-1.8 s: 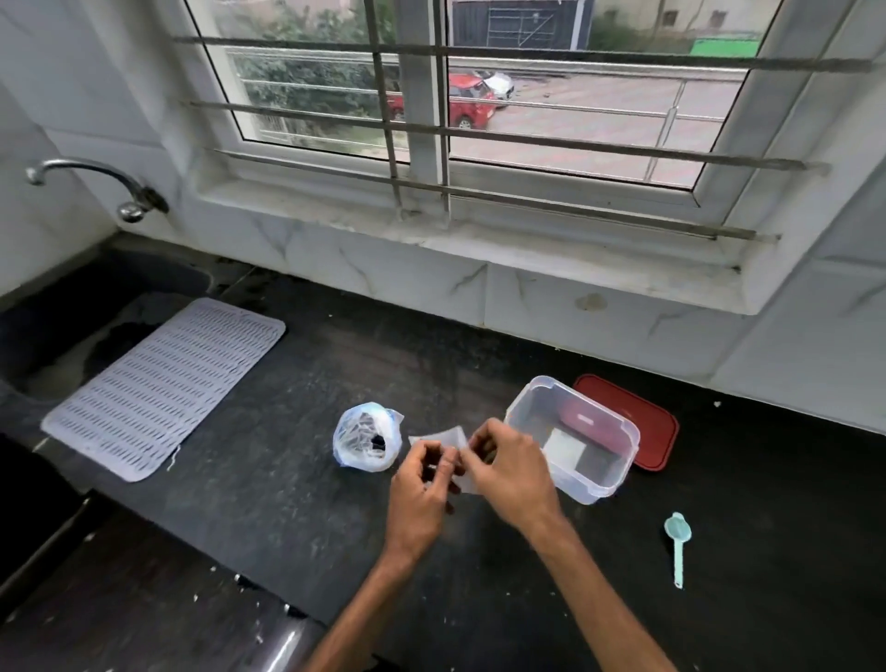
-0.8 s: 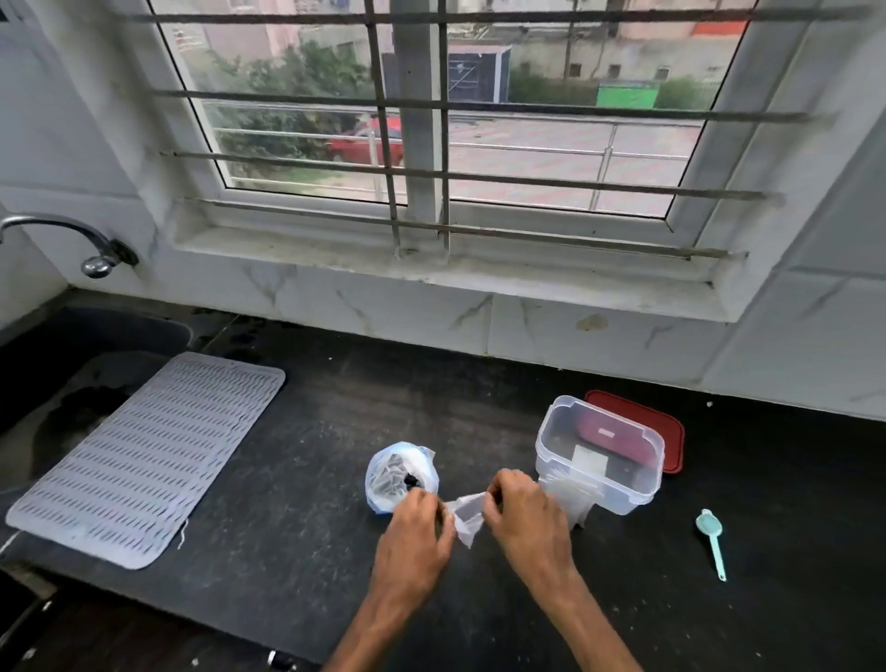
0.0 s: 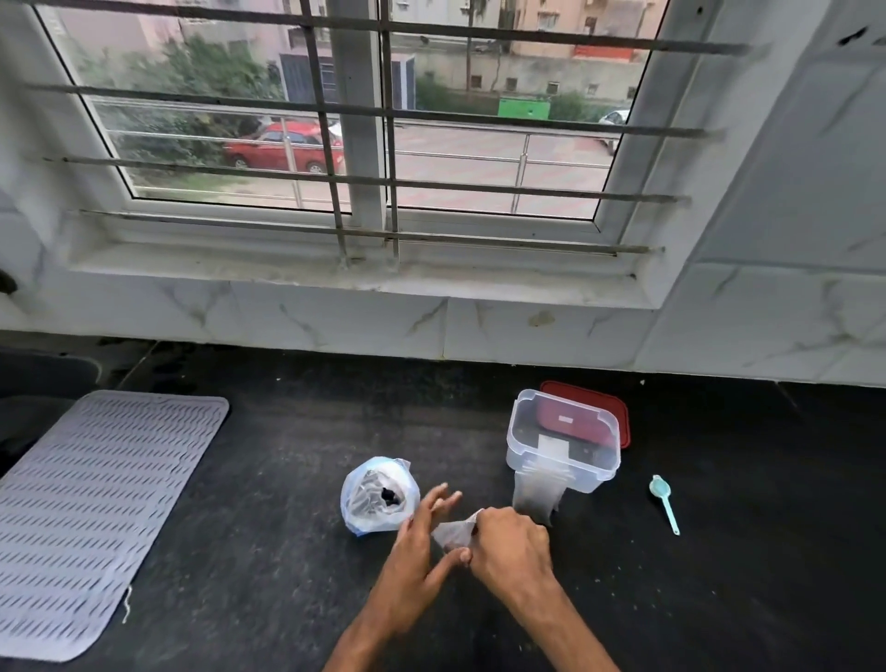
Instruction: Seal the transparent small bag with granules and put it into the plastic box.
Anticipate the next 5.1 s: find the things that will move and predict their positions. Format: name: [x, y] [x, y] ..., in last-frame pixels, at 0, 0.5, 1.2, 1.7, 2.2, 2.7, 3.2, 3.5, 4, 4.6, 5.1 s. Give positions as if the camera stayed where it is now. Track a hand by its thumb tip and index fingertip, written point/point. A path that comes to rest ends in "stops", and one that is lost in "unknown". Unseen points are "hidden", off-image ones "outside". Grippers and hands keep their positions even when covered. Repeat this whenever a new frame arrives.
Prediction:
small transparent zip bag: [455, 533] [467, 525] [523, 508] [522, 519] [516, 523] stops
mint green measuring scoop: [663, 499] [663, 499] [663, 499] [663, 499] [661, 489] [629, 406] [402, 503] [385, 518] [379, 515] [395, 532] [392, 527]
large plastic bag with blue zip strip: [379, 496] [379, 496] [379, 496] [379, 496] [379, 496] [379, 496] [382, 507] [376, 525] [376, 529] stops
left hand: [474, 550]/[454, 493] [487, 543]/[490, 501] [533, 545]/[530, 491] [516, 552]/[502, 496] [493, 521]/[474, 481] [375, 495]/[343, 490] [364, 514]/[359, 521] [354, 527]/[347, 529] [354, 531]/[348, 527] [367, 532]/[379, 519] [350, 538]/[346, 515]
right hand: [469, 543]/[475, 530] [472, 514]/[478, 518] [544, 499]/[532, 490] [561, 499]/[549, 473] [654, 489]/[675, 490] [640, 415]/[630, 411] [414, 513]/[412, 496] [408, 516]/[407, 511] [392, 518]/[389, 511] [401, 526]/[404, 539] [401, 523]/[400, 534]

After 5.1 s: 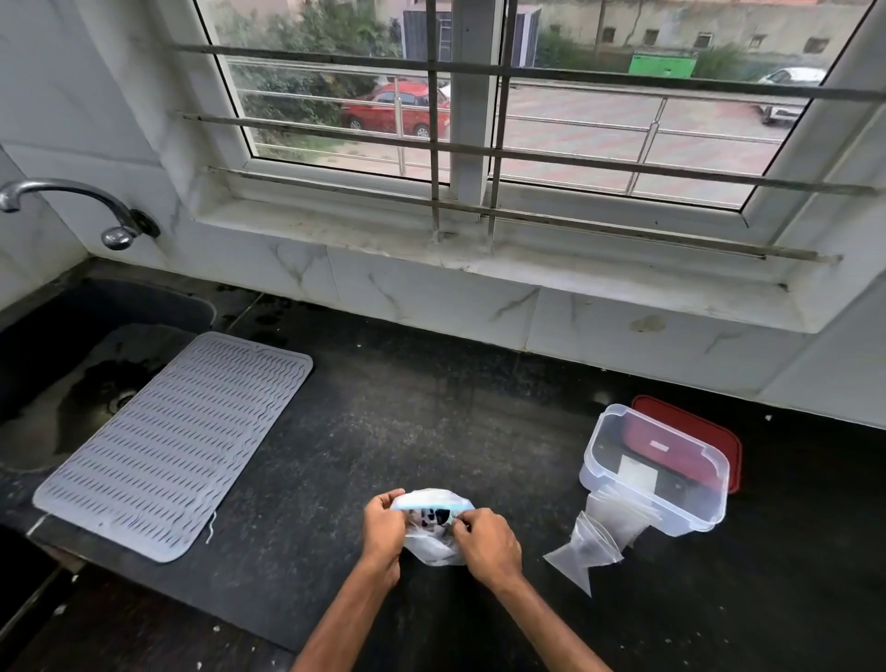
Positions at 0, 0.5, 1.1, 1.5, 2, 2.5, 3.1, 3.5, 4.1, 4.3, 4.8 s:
small transparent zip bag: [583, 551] [583, 551] [583, 551] [583, 551] [583, 551] [583, 551] [583, 551] [583, 551] [612, 547] [621, 549] [621, 544]
mint green measuring scoop: [448, 520] [449, 521] [454, 523] [454, 523] [461, 511] [515, 495] [598, 505] [632, 523] [655, 530] [648, 528] [645, 529]
large plastic bag with blue zip strip: [432, 525] [434, 526] [435, 530] [435, 528] [443, 515] [448, 504] [487, 505] [470, 504] stops
left hand: [405, 521]/[405, 497] [407, 518]/[407, 494] [395, 525]/[403, 514] [411, 515]/[419, 503] [405, 501]/[404, 498] [414, 507]/[402, 497] [468, 505]/[447, 471] [611, 555]/[570, 491] [640, 563]/[612, 513] [653, 562]/[625, 513] [647, 551]/[625, 509]
right hand: [458, 520]/[455, 530] [462, 528]/[457, 542] [467, 525]/[465, 536] [465, 531]/[464, 550] [473, 522]/[466, 540] [530, 507]/[515, 519] [614, 517]/[597, 526] [648, 536]/[632, 547] [673, 541]/[660, 552] [667, 540]/[657, 541] [661, 541]/[654, 517]

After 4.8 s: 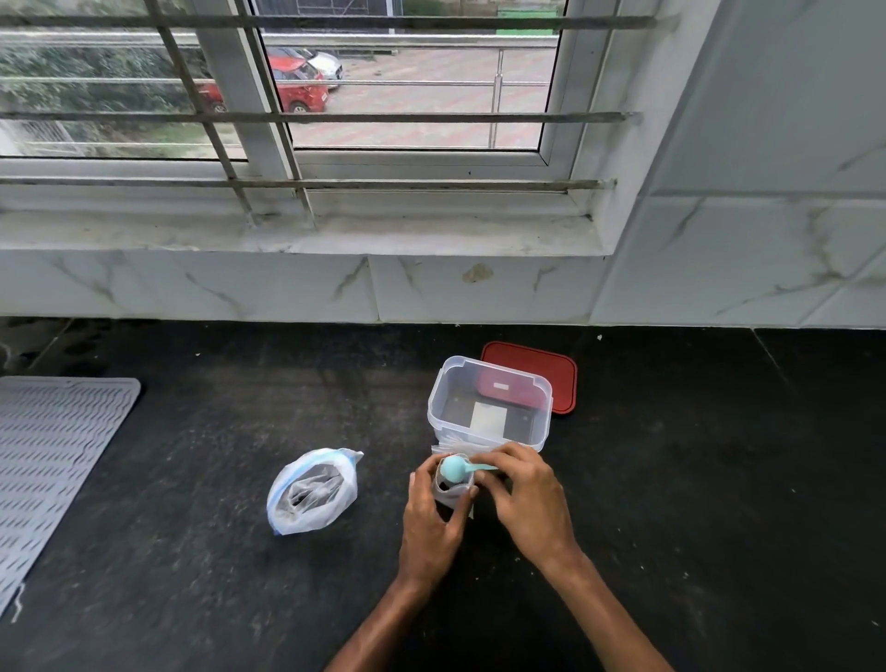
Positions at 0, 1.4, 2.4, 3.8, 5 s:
mint green measuring scoop: [464, 468] [481, 459] [326, 473] [299, 506] [310, 513]
large plastic bag with blue zip strip: [313, 490] [313, 490] [310, 498] [296, 519] [297, 523]
left hand: [473, 488]/[450, 455] [466, 500]/[433, 494] [281, 520]/[269, 515] [286, 539]/[279, 513] [279, 512]/[270, 498]
right hand: [479, 475]/[470, 455] [496, 469]/[493, 460] [338, 477]/[339, 478] [309, 502]/[311, 513] [318, 519]/[316, 529]

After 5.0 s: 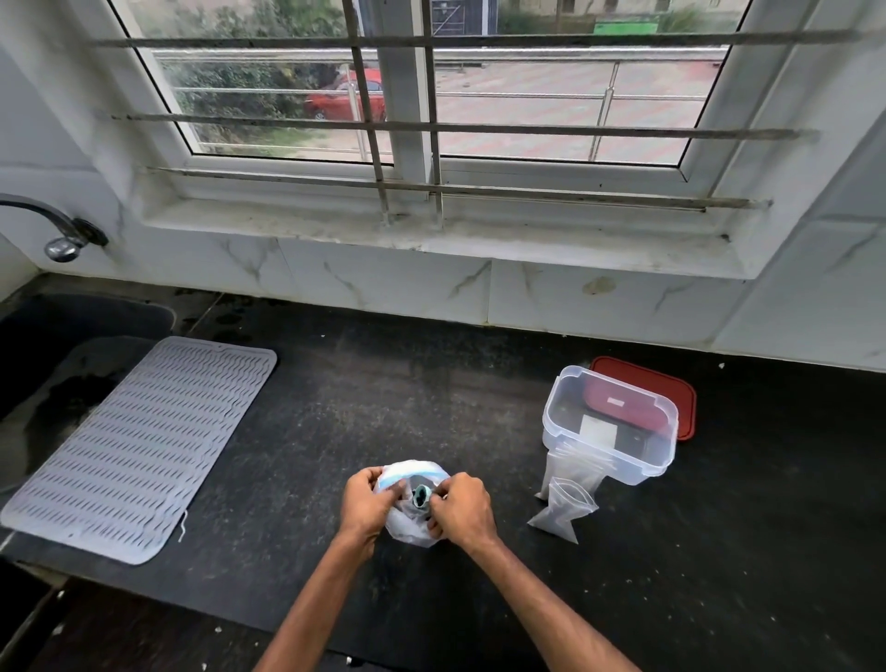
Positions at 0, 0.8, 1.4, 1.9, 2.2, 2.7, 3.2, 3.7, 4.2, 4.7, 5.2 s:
left hand: [403, 489]/[396, 475] [386, 490]/[401, 495] [400, 492]/[401, 497] [401, 496]/[406, 490] [405, 490]/[399, 485] [422, 495]/[407, 483] [413, 495]/[395, 481] [416, 494]/[390, 479] [375, 506]/[378, 479] [420, 504]/[372, 502] [406, 527]/[409, 521]

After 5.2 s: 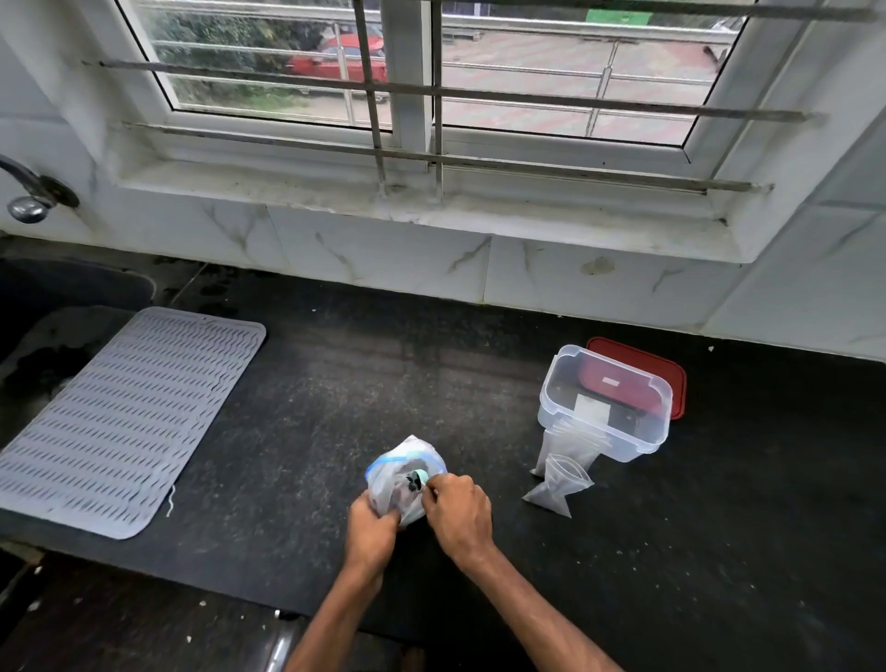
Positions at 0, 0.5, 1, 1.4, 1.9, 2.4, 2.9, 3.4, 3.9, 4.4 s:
small transparent zip bag: [558, 485] [558, 485] [558, 485] [558, 485] [558, 485] [558, 485] [570, 488] [574, 485] [584, 483] [589, 475]
mint green measuring scoop: [421, 481] [422, 478] [420, 478] [430, 464] [493, 435] [606, 461] [587, 474] [662, 481] [700, 493] [723, 498]
large plastic bag with blue zip strip: [404, 481] [403, 476] [400, 474] [404, 464] [432, 444] [423, 456] stops
left hand: [403, 502]/[406, 496] [392, 498]/[392, 487] [395, 485]/[407, 475] [402, 479]/[377, 466] [428, 445]/[391, 431] [564, 488]/[552, 454] [556, 495]/[564, 467] [561, 476]/[556, 461] [575, 478]/[572, 480] [572, 456]/[571, 457]
right hand: [426, 482]/[431, 491] [427, 482]/[429, 495] [431, 488]/[420, 496] [446, 471]/[436, 476] [506, 445]/[495, 447] [615, 470]/[607, 469] [594, 478]/[583, 462] [662, 494]/[662, 480] [697, 506]/[710, 487] [607, 498]/[607, 491]

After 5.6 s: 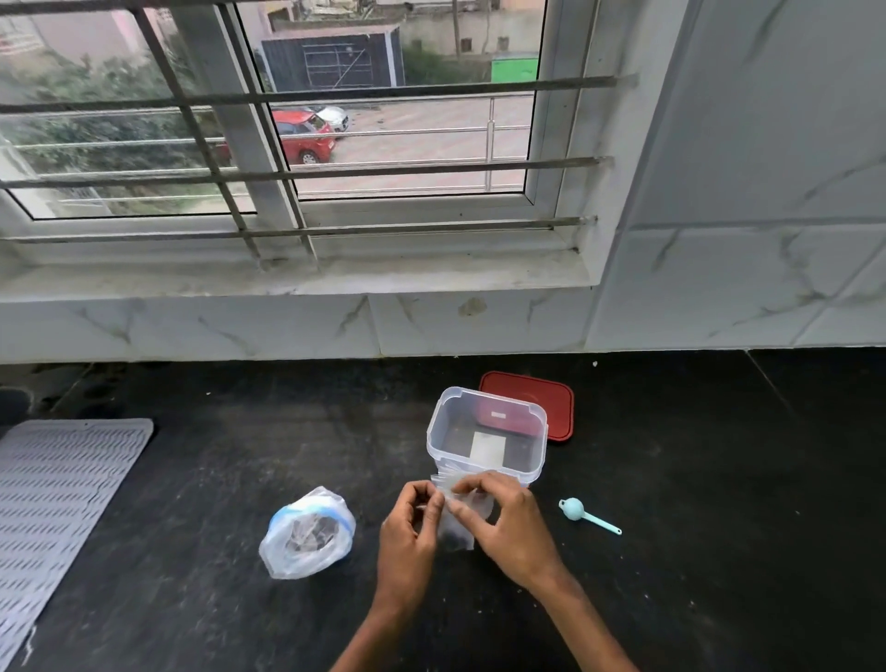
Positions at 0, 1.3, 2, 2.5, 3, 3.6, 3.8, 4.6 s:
small transparent zip bag: [458, 515] [431, 527] [461, 451] [466, 412] [454, 448] [455, 445] hidden hidden
small transparent zip bag: [455, 494] [455, 494] [455, 494] [455, 494] [455, 494] [440, 506] [449, 457] [459, 453]
left hand: [439, 499]/[444, 498] [422, 517]/[422, 515] [443, 440]/[438, 438] [434, 421]/[420, 412] [427, 441]/[424, 449] stops
right hand: [451, 503]/[456, 493] [442, 525]/[447, 522] [491, 440]/[487, 439] [493, 429]/[482, 433] [474, 444]/[464, 445] [450, 517]/[450, 503] [453, 458]/[464, 454] [478, 462]/[459, 460]

